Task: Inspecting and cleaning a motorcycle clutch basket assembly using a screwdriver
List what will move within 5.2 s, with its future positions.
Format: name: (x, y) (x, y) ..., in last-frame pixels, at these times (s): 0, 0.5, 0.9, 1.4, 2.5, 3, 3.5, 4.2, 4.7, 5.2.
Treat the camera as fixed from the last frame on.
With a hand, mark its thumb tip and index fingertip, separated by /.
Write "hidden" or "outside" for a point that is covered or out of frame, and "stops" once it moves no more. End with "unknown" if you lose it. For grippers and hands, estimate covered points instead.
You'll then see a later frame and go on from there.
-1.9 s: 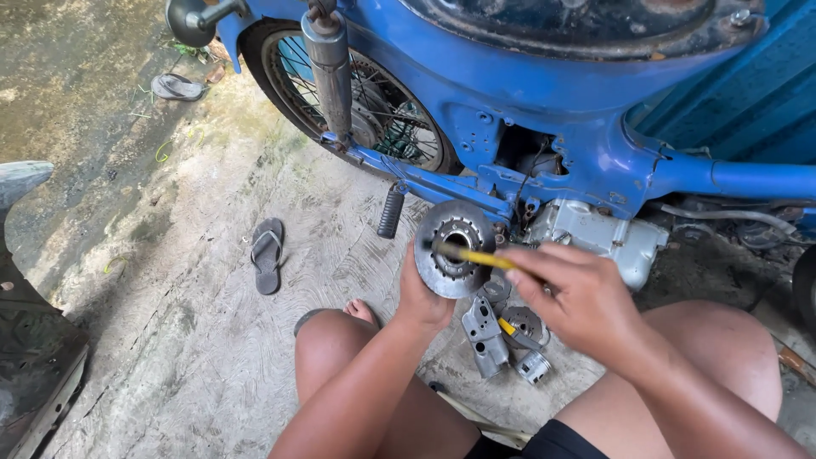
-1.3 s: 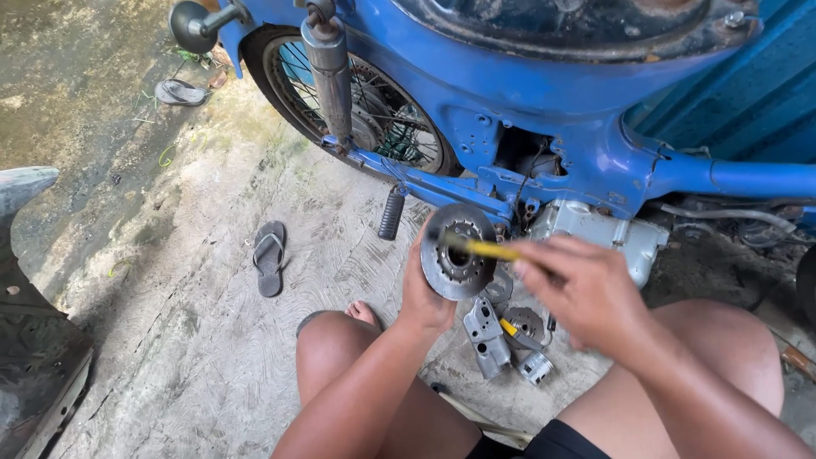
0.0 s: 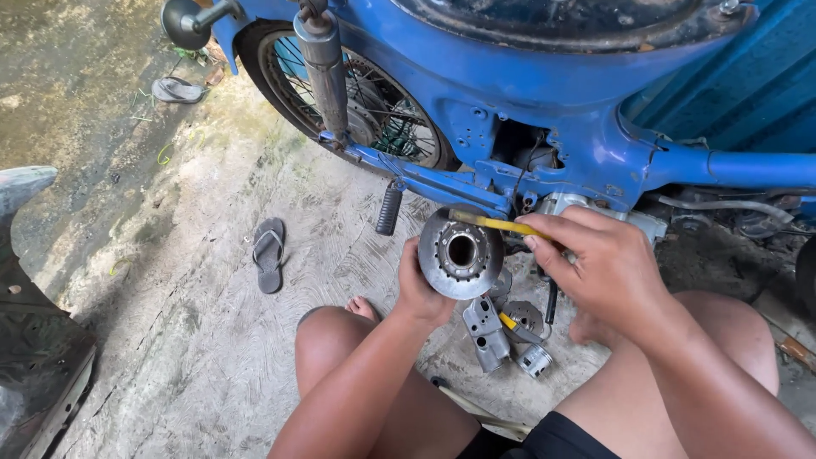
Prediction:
yellow-handled wire brush: (504, 226) (508, 217) (486, 266) (479, 260) (497, 234) (497, 247) (494, 242) (485, 277) (499, 250) (503, 236)
right hand: (533, 240)/(520, 223) (540, 231)/(532, 208) (521, 280)/(509, 260) (513, 274)/(499, 253) (525, 247)/(513, 223) (531, 260)/(520, 239) (526, 249)/(512, 238) (524, 283)/(512, 266) (538, 258)/(529, 240) (543, 244)/(533, 226)

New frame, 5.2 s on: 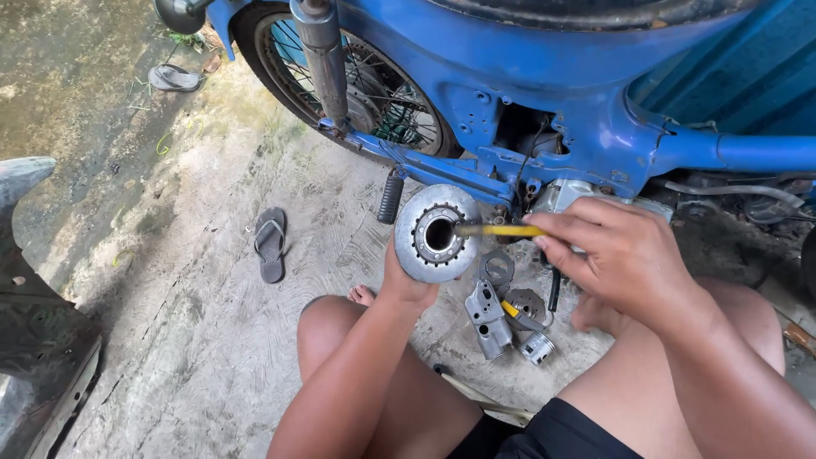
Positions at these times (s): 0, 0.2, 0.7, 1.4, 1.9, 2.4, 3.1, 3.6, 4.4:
yellow-handled wire brush: (505, 231) (506, 261) (493, 282) (520, 225) (520, 218) (514, 251) (515, 233) (529, 237) (500, 245)
right hand: (546, 239)/(536, 220) (548, 271)/(529, 249) (527, 284)/(514, 266) (548, 234)/(539, 213) (548, 230)/(539, 208) (544, 259)/(532, 244) (545, 242)/(536, 224) (556, 243)/(547, 227) (528, 248)/(519, 242)

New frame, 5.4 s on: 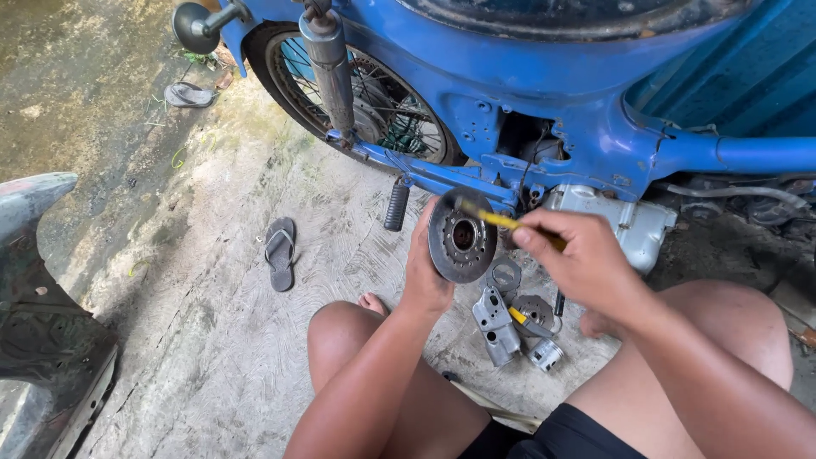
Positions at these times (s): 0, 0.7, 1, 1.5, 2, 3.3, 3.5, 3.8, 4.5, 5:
round metal clutch hub: (462, 236) (459, 244) (460, 248) (459, 248) (460, 249) (459, 248) (451, 241) (447, 237) stops
yellow-handled wire brush: (502, 222) (486, 257) (493, 242) (487, 259) (481, 269) (497, 254) (507, 248) (512, 242) (498, 257) (511, 236)
left hand: (426, 232)/(448, 206) (426, 230)/(446, 221) (420, 227)/(439, 222) (420, 224)/(436, 225) (419, 222)/(434, 228) (429, 231)/(436, 237) (414, 238)/(420, 240) (402, 245)/(407, 243) (399, 259)/(402, 247) (419, 257)/(420, 234)
right hand: (519, 237)/(508, 248) (515, 245)/(505, 254) (520, 243)/(508, 243) (515, 248)/(511, 247) (515, 257)/(504, 255) (513, 255)/(507, 250) (532, 252)/(526, 248) (535, 255)/(530, 246) (527, 257)/(522, 248) (534, 247)/(527, 240)

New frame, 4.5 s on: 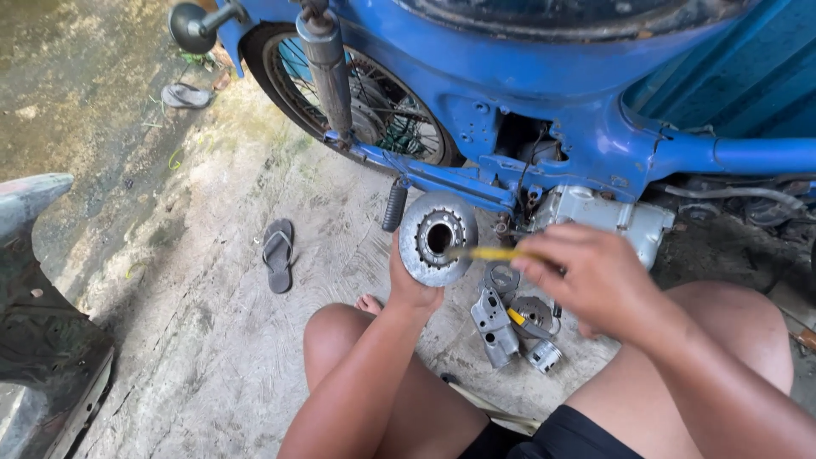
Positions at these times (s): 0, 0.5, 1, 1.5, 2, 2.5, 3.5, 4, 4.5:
round metal clutch hub: (439, 238) (438, 237) (441, 240) (459, 257) (451, 233) (458, 242) (465, 245) stops
yellow-handled wire brush: (495, 254) (508, 233) (508, 217) (498, 250) (485, 236) (493, 208) (493, 216) (466, 248) (468, 250)
left hand: (396, 256)/(399, 244) (416, 254)/(417, 231) (446, 253)/(444, 213) (468, 224)/(477, 246) (445, 231)/(446, 203) (433, 226)/(460, 227) (429, 237)/(457, 218) (455, 244)/(443, 211) (447, 233)/(466, 225)
right hand: (524, 254)/(519, 244) (531, 243)/(524, 236) (532, 232)/(530, 222) (531, 246)/(525, 239) (510, 247)/(493, 237) (517, 227)/(499, 205) (519, 239)/(491, 216) (506, 254)/(478, 231) (500, 260)/(475, 236)

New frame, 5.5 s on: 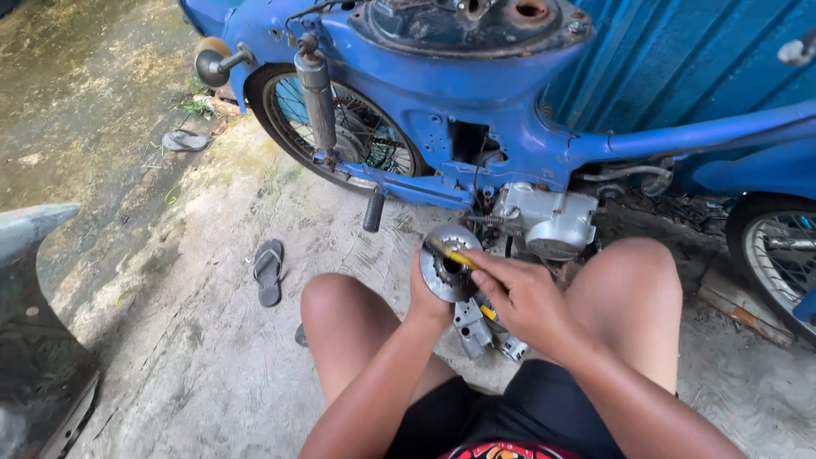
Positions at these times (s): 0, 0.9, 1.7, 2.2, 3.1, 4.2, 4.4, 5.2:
round metal clutch hub: (450, 263) (473, 325) (491, 334) (490, 327) (490, 322) stops
yellow-handled wire brush: (456, 258) (488, 328) (500, 329) (498, 330) (507, 314) (509, 317) (506, 322) (502, 319)
left hand: (465, 264)/(458, 233) (471, 331)/(480, 317) (483, 326)/(495, 321) (473, 309)/(490, 308) (470, 305)/(483, 314) stops
right hand: (479, 273)/(462, 252) (502, 349)/(485, 325) (515, 346)/(502, 320) (515, 340)/(502, 316) (514, 338)/(503, 313) stops

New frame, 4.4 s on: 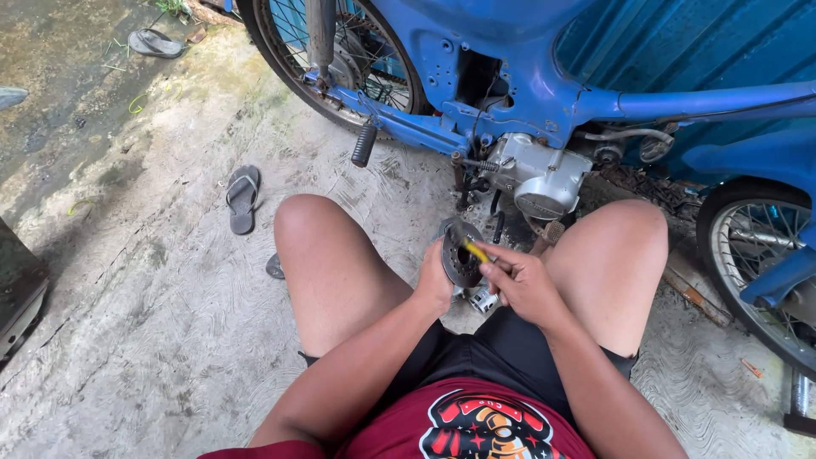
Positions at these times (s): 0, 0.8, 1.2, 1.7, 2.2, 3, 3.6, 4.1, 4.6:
left hand: (443, 239)/(455, 246) (440, 236)/(454, 241) (445, 238)/(459, 243) (447, 239)/(462, 245) (448, 240)/(463, 245) (449, 241)/(466, 245) (453, 239)/(472, 243) (452, 238)/(469, 239) (450, 235)/(466, 237)

